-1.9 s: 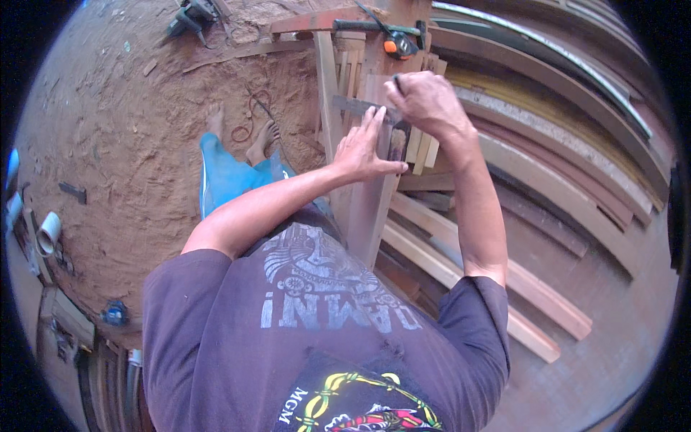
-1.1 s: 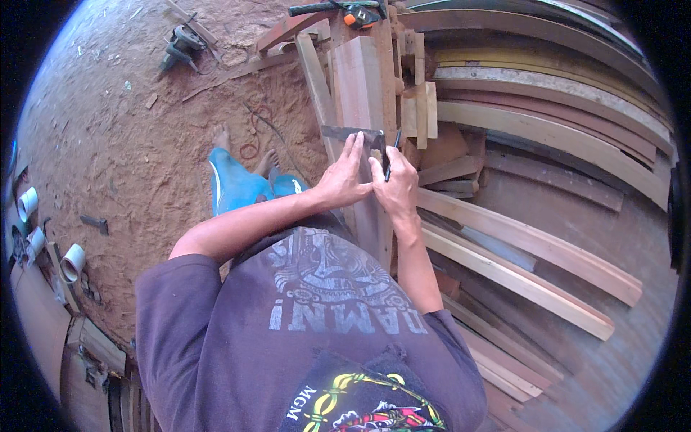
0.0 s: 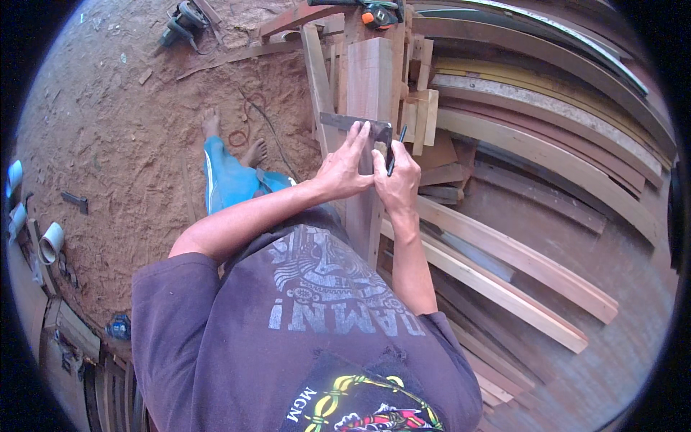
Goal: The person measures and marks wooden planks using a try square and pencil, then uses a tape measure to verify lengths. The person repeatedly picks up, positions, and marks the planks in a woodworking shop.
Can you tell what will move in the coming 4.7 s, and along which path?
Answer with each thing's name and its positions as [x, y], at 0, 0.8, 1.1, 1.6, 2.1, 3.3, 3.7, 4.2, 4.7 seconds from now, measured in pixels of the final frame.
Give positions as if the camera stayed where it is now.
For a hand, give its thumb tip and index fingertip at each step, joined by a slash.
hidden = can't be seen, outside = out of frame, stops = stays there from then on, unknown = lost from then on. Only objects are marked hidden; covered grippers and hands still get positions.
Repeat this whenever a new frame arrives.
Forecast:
metal try square with red handle: [365, 126] [349, 118] [349, 118] [361, 118] hidden [381, 190] [373, 184] [363, 188] [355, 224]
dark pencil: [399, 143] [364, 87] [350, 86] [424, 182] hidden [353, 308] [343, 316] [341, 325] [345, 331]
long wooden plank: [363, 214] [363, 214] [363, 214] [363, 214] [347, 274] [340, 318] [335, 325] [334, 331] [343, 345]
left hand: [376, 178]/[363, 122] [389, 175]/[362, 117] [389, 174]/[361, 117] [383, 165]/[356, 131] [329, 124]/[327, 128] [340, 203]/[357, 190] [316, 202]/[342, 188] [307, 204]/[332, 191] [335, 241]/[356, 222]
right hand: [378, 152]/[388, 144] [350, 94]/[369, 96] [349, 92]/[368, 94] [415, 166]/[413, 160] [362, 277]/[356, 279] [333, 312]/[340, 310] [324, 321]/[332, 318] [320, 327]/[330, 324] [324, 329]/[342, 328]

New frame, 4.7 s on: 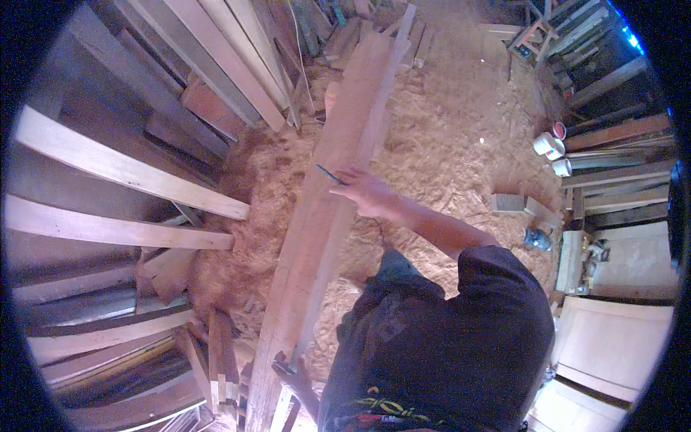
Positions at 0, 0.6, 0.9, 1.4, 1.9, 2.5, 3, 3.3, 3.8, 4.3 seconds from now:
metal try square with red handle: [283, 366] [295, 263] [313, 205] [363, 33] [399, 45] [395, 45] stops
dark pencil: [330, 175] [346, 129] [369, 101] [477, 110] [459, 106] [457, 86] [446, 72] [434, 48] [412, 46] [414, 42]
long wooden plank: [348, 205] [379, 133] [396, 100] [405, 53] stops
left hand: [302, 354]/[278, 353] [325, 252]/[299, 255] [334, 194]/[319, 199] [363, 41]/[355, 45] [395, 47]/[385, 43] stops
right hand: [358, 203]/[333, 189] [358, 160]/[343, 138] [373, 134]/[364, 109] [462, 114]/[468, 102] [449, 114]/[450, 106] [450, 92]/[450, 87] [440, 79]/[438, 73] [431, 45]/[421, 48] [408, 39]/[400, 45] [409, 34]/[401, 41]

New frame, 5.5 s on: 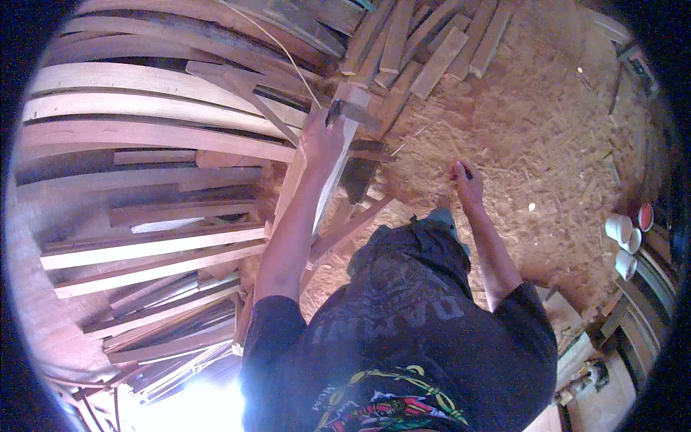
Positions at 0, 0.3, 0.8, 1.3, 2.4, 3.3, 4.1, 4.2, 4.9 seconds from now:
dark pencil: [466, 171] [478, 166] [470, 158] [455, 146] [385, 108] [383, 107] [428, 139] [430, 136] [401, 124]
left hand: [342, 119]/[330, 114] [343, 113]/[331, 109] [340, 120]/[327, 111] [341, 119]/[328, 111] [342, 116]/[331, 110] [341, 118]/[329, 109] [336, 132]/[325, 125] stops
right hand: [455, 164]/[452, 163] [468, 158]/[466, 156] [461, 152]/[459, 150] [445, 139]/[442, 136] [372, 99]/[366, 106] [371, 102]/[368, 107] [426, 130]/[421, 140] [423, 129]/[419, 138] [396, 117]/[390, 122]

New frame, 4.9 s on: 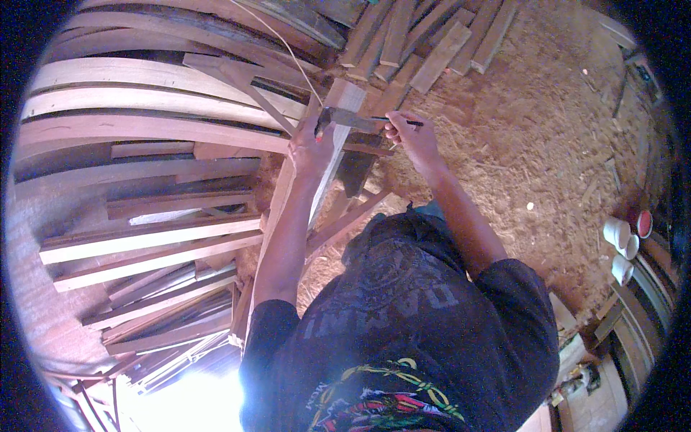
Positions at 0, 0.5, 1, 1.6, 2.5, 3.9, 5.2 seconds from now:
metal try square with red handle: [343, 117] [341, 116] [344, 116] [327, 182] [313, 339] [254, 360] [258, 354]
dark pencil: [397, 121] [373, 113] [379, 101] [404, 147] [281, 183] [235, 356] [248, 359]
left hand: [332, 126]/[320, 117] [332, 125]/[317, 115] [332, 128]/[321, 118] [318, 201]/[309, 187] [315, 355]/[318, 352] [281, 379]/[283, 374] [265, 379]/[267, 377]
right hand: [392, 114]/[386, 119] [363, 106]/[358, 109] [374, 94]/[368, 98] [393, 141]/[388, 134] [285, 182]/[284, 168] [249, 355]/[241, 350] [254, 357]/[253, 356]

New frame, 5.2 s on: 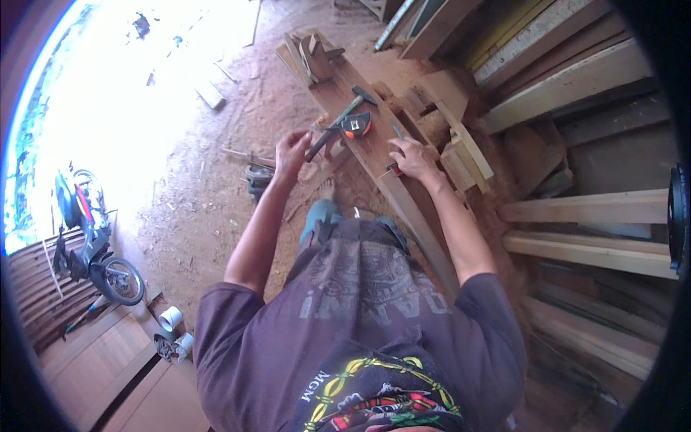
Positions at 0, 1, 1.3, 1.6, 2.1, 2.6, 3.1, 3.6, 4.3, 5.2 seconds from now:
metal try square with red handle: [397, 171] [422, 168] stops
dark pencil: [398, 136] [381, 141] [381, 141] [381, 141] [381, 141] [381, 141] [381, 141] [381, 141] hidden hidden
long wooden plank: [430, 248] [430, 248] [430, 248] [430, 248] [443, 277] [443, 277] [439, 274] [443, 275] [462, 311] [482, 372]
wooden hand plane: [314, 58] [321, 30] [460, 135] [507, 219] [468, 213] [423, 204] [402, 176] [395, 162] [518, 357] [520, 377]
left hand: [308, 136]/[308, 134] [343, 54]/[308, 31] [450, 158]/[446, 114] [492, 258]/[502, 219] [445, 243]/[402, 220] [444, 251]/[403, 230] [441, 251]/[399, 229] [441, 248]/[400, 225] [428, 219]/[392, 192] [477, 374]/[490, 366]
right hand: [393, 155]/[392, 143] [441, 187]/[452, 169] [440, 193]/[463, 160] [501, 238]/[518, 212] [469, 221]/[472, 194] [409, 211]/[419, 178] [397, 198]/[411, 162] [396, 184]/[406, 156] [523, 360]/[525, 354] [522, 385]/[525, 378]

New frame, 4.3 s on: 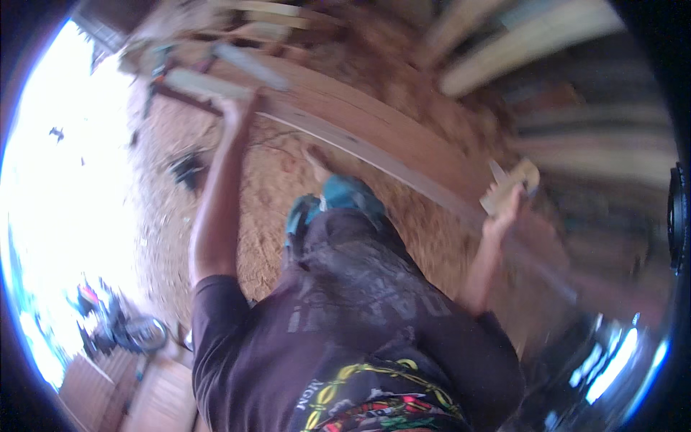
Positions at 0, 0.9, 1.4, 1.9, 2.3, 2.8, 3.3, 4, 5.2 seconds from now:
long wooden plank: [394, 162] [488, 235] [490, 228] [492, 225] [491, 221] [539, 262] [541, 266] [534, 263] [520, 253]
wooden hand plane: [511, 187] [548, 226] [559, 247] [556, 286] [564, 311] [581, 284] [568, 278] [577, 288] [574, 287]
left hand: [260, 85]/[223, 91] [478, 240]/[490, 222] [483, 229]/[490, 212] [476, 214]/[487, 194] [457, 200]/[472, 178] [543, 248]/[524, 242] [539, 252]/[524, 253] [534, 250]/[523, 251] [524, 240]/[502, 241]
right hand: [518, 184]/[520, 179] [549, 231]/[549, 221] [566, 252]/[565, 242] [559, 290]/[565, 278] [566, 314]/[570, 308] [577, 290]/[585, 279] [564, 287]/[569, 272] [571, 296]/[576, 281] [570, 296]/[575, 281]

